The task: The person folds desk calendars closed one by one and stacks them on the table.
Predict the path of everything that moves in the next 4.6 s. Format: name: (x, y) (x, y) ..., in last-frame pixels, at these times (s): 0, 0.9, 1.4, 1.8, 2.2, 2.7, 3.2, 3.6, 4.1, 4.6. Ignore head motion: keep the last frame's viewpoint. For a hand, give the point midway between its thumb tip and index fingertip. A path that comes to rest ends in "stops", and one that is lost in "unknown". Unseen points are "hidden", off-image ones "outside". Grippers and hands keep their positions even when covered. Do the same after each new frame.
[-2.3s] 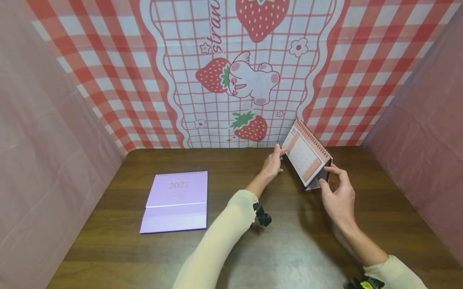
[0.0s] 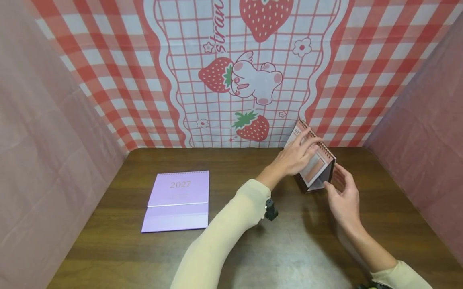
left hand: (324, 143) (323, 142) (323, 142) (319, 136) (304, 117) (289, 113) (276, 121) (271, 129) (275, 139) (280, 144)
right hand: (334, 172) (340, 164) (341, 159) (337, 156) (332, 157) (326, 162) (325, 166) (323, 169) (323, 172) (322, 174)

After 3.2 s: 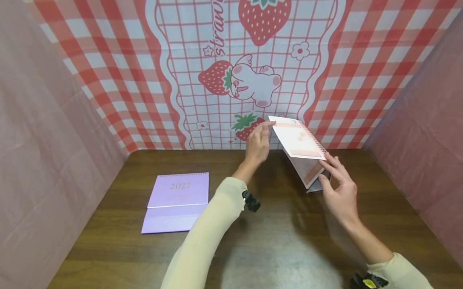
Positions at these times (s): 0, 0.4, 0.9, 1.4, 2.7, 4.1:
left hand: (275, 122) (270, 131) (274, 141) (279, 146) (309, 144) (327, 149)
right hand: (323, 167) (322, 170) (321, 174) (320, 175) (334, 172) (333, 174)

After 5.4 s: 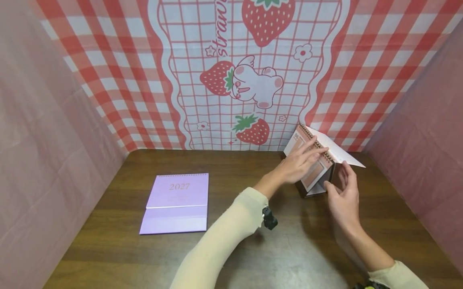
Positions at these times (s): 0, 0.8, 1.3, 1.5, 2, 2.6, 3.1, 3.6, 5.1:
left hand: (326, 151) (326, 152) (323, 145) (317, 138) (302, 122) (297, 119) (289, 124) (280, 136) (286, 153)
right hand: (339, 170) (339, 163) (336, 161) (334, 162) (329, 164) (327, 163) (323, 166) (319, 171) (317, 182)

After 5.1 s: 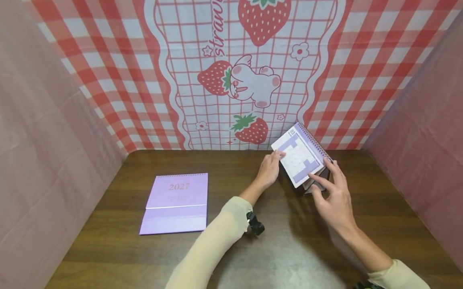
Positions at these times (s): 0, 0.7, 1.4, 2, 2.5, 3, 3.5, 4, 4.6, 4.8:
left hand: (284, 152) (299, 153) (315, 147) (324, 150) stops
right hand: (315, 180) (325, 174) (333, 177) (331, 178) (331, 177) (332, 175) (332, 175) (332, 175) stops

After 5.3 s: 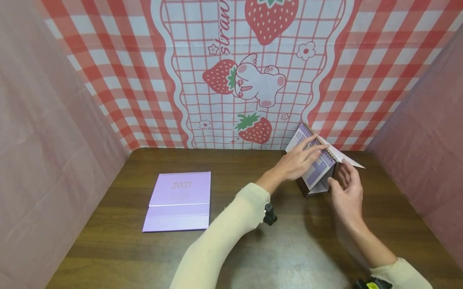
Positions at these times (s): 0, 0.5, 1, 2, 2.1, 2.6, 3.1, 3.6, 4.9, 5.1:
brown spiral desk calendar: (313, 158) (315, 156) (315, 153) (308, 154) (308, 155) (303, 155) (304, 157) (308, 158) stops
left hand: (327, 149) (327, 147) (318, 126) (292, 124) (289, 127) (280, 142) (285, 153) (293, 156) (326, 148) (329, 149)
right hand: (341, 168) (342, 163) (334, 162) (327, 168) (326, 169) (324, 173) (325, 176) (326, 176) (338, 181) (335, 181)

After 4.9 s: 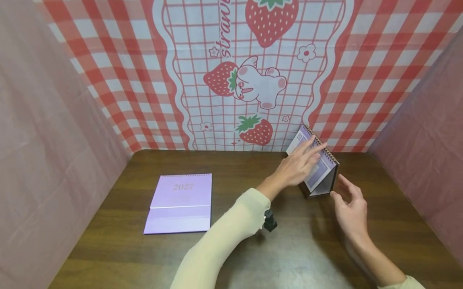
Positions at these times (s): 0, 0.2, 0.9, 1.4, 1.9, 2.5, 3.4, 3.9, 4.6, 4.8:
left hand: (327, 149) (330, 151) (331, 151) (330, 151) (329, 150) (328, 150) (325, 148) (322, 144) (294, 114) (294, 116)
right hand: (339, 183) (336, 182) (339, 180) (342, 178) (344, 174) (350, 169) (344, 161) (339, 160) (330, 164) (329, 165)

